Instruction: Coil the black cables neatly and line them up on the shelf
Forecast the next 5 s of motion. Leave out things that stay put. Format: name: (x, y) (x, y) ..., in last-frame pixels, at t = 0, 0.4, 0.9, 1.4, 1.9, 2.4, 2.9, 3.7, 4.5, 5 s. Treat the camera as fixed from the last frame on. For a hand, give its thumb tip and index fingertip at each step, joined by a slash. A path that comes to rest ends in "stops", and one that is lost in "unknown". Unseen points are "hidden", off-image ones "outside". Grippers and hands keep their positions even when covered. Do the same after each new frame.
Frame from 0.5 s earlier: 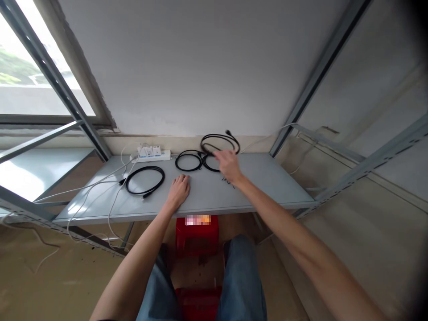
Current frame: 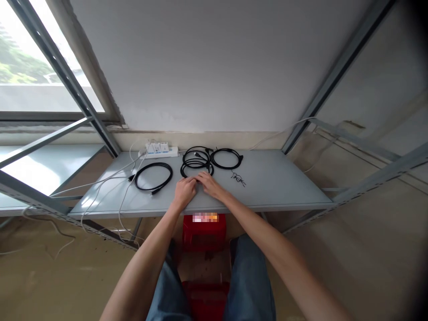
coiled black cable: (197, 169) (199, 173) (199, 172) (193, 166) (183, 148) (199, 173) (199, 176) (201, 179) (207, 180) (207, 180)
left hand: (192, 184)/(197, 187) (205, 186)/(201, 184) (199, 184)/(202, 185) (194, 151)/(188, 158) (191, 149)/(189, 156) (209, 187)/(206, 188) (208, 188)/(205, 187) (193, 178)/(193, 171) (193, 172)/(194, 166) (195, 170)/(194, 167)
right hand: (201, 182)/(192, 183) (232, 180)/(226, 174) (248, 177)/(246, 172) (247, 178)/(245, 175) (248, 178)/(245, 175) (248, 177)/(245, 175) (238, 177)/(239, 178) (212, 178)/(215, 166) (219, 173)/(220, 164) (218, 174)/(218, 165)

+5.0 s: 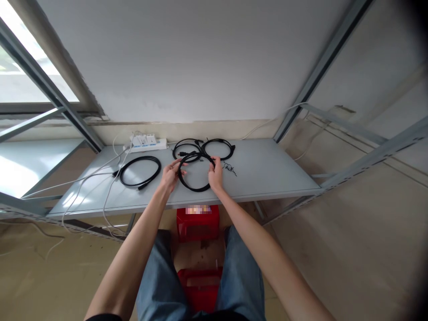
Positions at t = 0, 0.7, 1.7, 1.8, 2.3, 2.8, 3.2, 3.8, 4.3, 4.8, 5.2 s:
coiled black cable: (196, 172) (197, 174) (195, 172) (194, 172) (191, 176) (187, 174) (186, 172) stops
black twist tie: hidden hidden hidden hidden hidden hidden (230, 167) (235, 168) (201, 167) stops
left hand: (183, 162)/(182, 159) (186, 175)/(185, 159) (177, 160)/(177, 164) (179, 158)/(179, 163) (179, 167)/(177, 160) (202, 185)/(199, 184) (199, 183)/(196, 182) (198, 180)/(195, 180) (198, 181)/(193, 187) (197, 181)/(195, 179) (197, 182)/(194, 180)

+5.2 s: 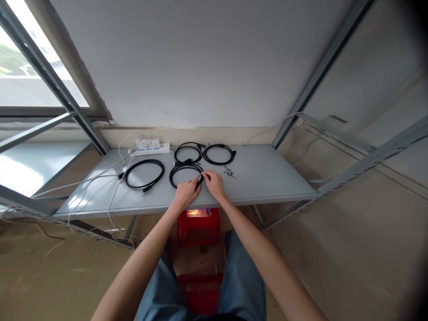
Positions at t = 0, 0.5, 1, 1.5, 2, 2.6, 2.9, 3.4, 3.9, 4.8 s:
right hand: (204, 173)/(200, 175) (202, 176)/(200, 176) (204, 175)/(199, 176) (204, 177)/(198, 179) (202, 176)/(198, 181) (201, 175)/(198, 179) (200, 175)/(199, 178) (199, 175)/(202, 177) (198, 177)/(200, 181) (197, 179)/(199, 183)

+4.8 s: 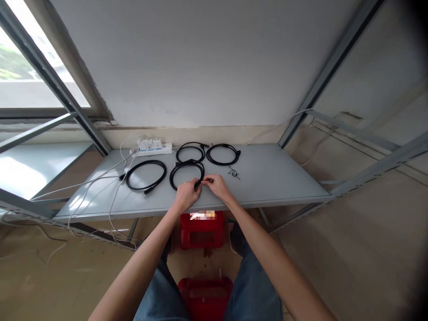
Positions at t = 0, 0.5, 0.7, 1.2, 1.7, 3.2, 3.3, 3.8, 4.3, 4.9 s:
left hand: (200, 186)/(199, 186) (198, 187)/(198, 189) (198, 187)/(198, 188) (198, 188)/(198, 187) (199, 187)/(199, 187) (199, 184)/(200, 175) (199, 184)/(200, 177) (201, 184)/(198, 185) stops

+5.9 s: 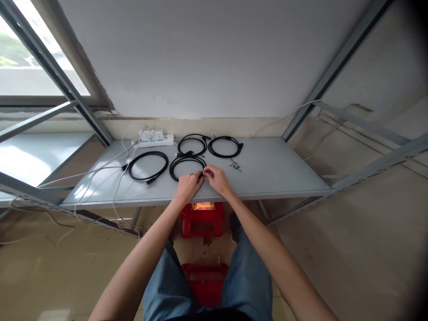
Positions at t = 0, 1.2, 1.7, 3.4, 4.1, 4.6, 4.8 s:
right hand: (205, 173)/(203, 175) (205, 171)/(205, 175) (204, 176)/(199, 177) (204, 185)/(201, 181) (204, 179)/(205, 182) stops

